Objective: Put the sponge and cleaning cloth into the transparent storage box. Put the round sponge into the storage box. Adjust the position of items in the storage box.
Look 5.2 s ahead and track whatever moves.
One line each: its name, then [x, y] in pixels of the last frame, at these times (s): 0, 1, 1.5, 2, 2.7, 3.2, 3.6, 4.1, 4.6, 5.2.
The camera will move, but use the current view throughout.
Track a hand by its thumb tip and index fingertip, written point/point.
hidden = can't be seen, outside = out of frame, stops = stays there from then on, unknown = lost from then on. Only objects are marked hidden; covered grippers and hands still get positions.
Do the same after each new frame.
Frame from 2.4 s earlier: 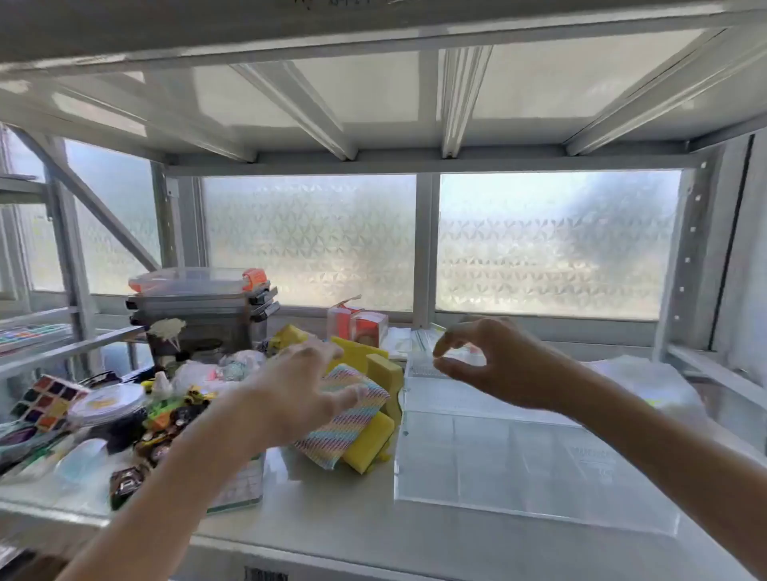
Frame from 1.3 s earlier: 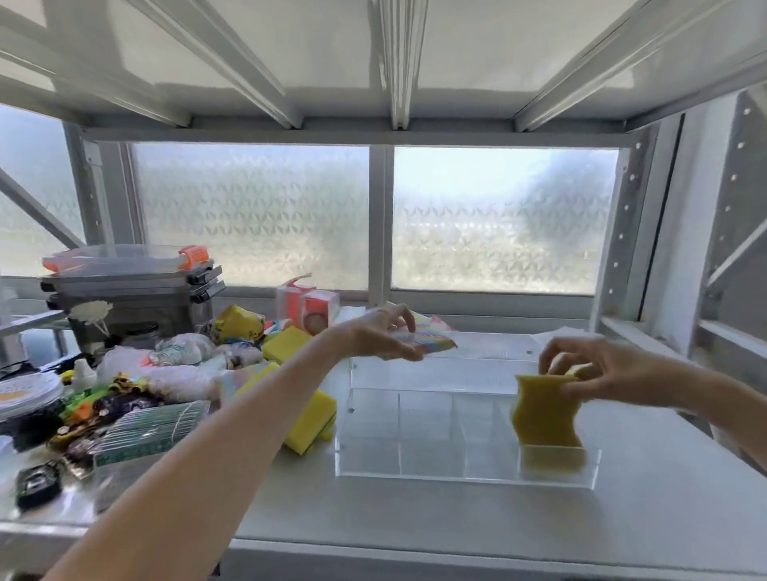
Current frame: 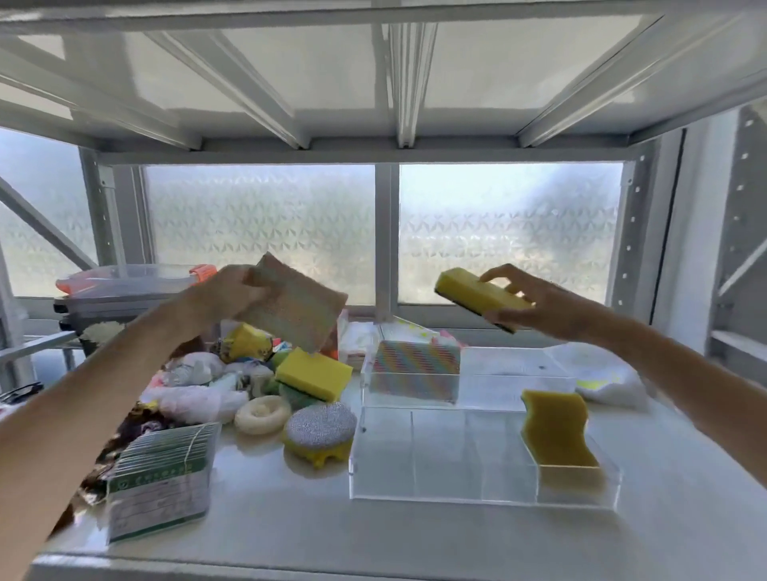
wavy yellow sponge: [560, 436] [560, 436] [560, 436] [560, 436] [560, 436] [560, 436] [560, 436] [560, 436] [560, 436] [577, 444]
rainbow striped cleaning cloth: [295, 304] [414, 364] stops
rectangular yellow sponge: [482, 300] [509, 386] stops
rectangular yellow sponge: [313, 374] [298, 371] [333, 288] [523, 346] [506, 367] stops
cream round mesh scrubber: [262, 414] [259, 415] [273, 341] [380, 389] [384, 449] [384, 449] [384, 449] [384, 449] [384, 449] [382, 438]
teal round mesh scrubber: [295, 397] [295, 397] [295, 397] [295, 397] [293, 393] [297, 352] [421, 373] [441, 435] [444, 447] [444, 447]
round yellow and silver sponge: [320, 432] [320, 432] [320, 432] [320, 432] [320, 432] [305, 406] [520, 381] [507, 433] stops
left hand: [284, 290]/[285, 291] [273, 406]/[265, 373] [290, 341]/[277, 336] [393, 384]/[372, 362] [292, 400]/[293, 375] [301, 358]/[285, 362] [419, 350]/[415, 367] [443, 424]/[437, 405] [429, 404]/[420, 394] [397, 430]/[391, 416]
right hand: [484, 317]/[479, 285] [304, 391]/[309, 355] [338, 319]/[355, 287] [530, 349]/[523, 335] [334, 396]/[333, 382] [305, 402]/[315, 396] [518, 341]/[523, 340] [498, 419]/[495, 394] [528, 396]/[517, 366] [550, 433]/[561, 390]

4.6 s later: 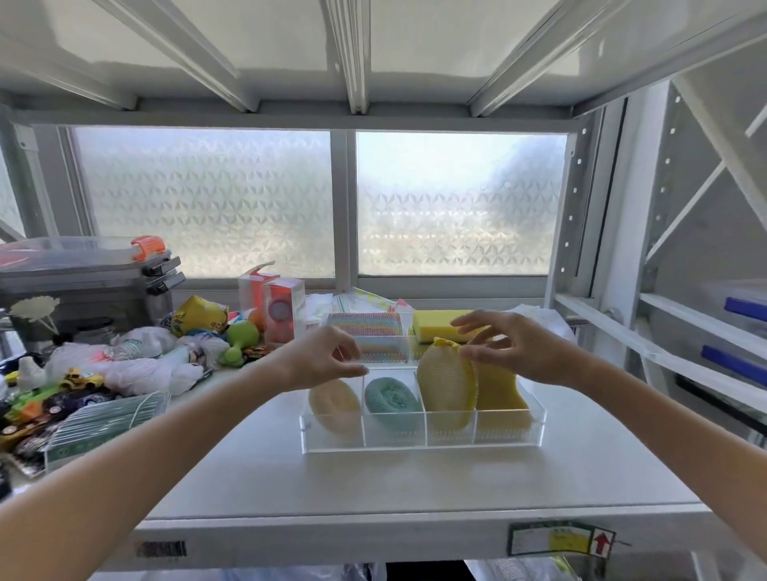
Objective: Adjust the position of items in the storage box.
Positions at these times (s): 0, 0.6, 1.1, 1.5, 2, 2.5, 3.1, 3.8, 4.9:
rainbow striped cleaning cloth: [366, 329] [366, 329] [366, 329] [366, 329] [363, 336] [362, 340] [362, 340] [358, 347] [360, 349]
left hand: [370, 368]/[364, 359] [341, 394]/[336, 382] [338, 385]/[333, 384] [329, 341]/[324, 342] [366, 332]/[362, 323] [366, 335]/[362, 331] [366, 334]/[362, 327] [400, 319]/[406, 333] [393, 333]/[404, 342]
right hand: [459, 354]/[451, 328] [480, 387]/[492, 349] [479, 374]/[498, 350] [487, 324]/[510, 310] [443, 337]/[441, 311] [441, 335]/[436, 314] [449, 336]/[447, 315] [452, 314]/[447, 306] [463, 333]/[456, 316]

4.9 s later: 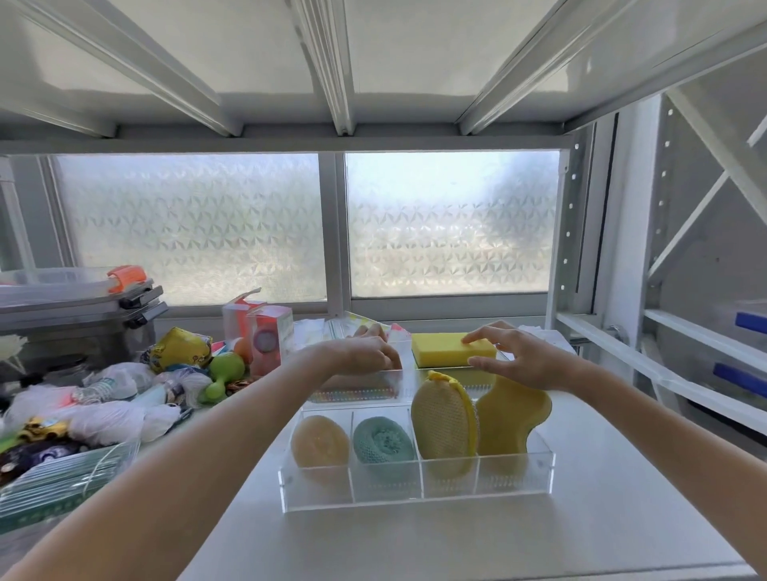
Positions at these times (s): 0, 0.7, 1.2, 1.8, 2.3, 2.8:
left hand: [392, 360]/[404, 369] [357, 363]/[360, 360] [330, 440]/[327, 423] [325, 452]/[329, 425] [289, 496]/[289, 469] [302, 494]/[306, 480]
right hand: [468, 360]/[460, 339] [475, 359]/[466, 339] [445, 411]/[444, 382] [447, 408]/[441, 375] [548, 482]/[557, 425] [517, 484]/[527, 472]

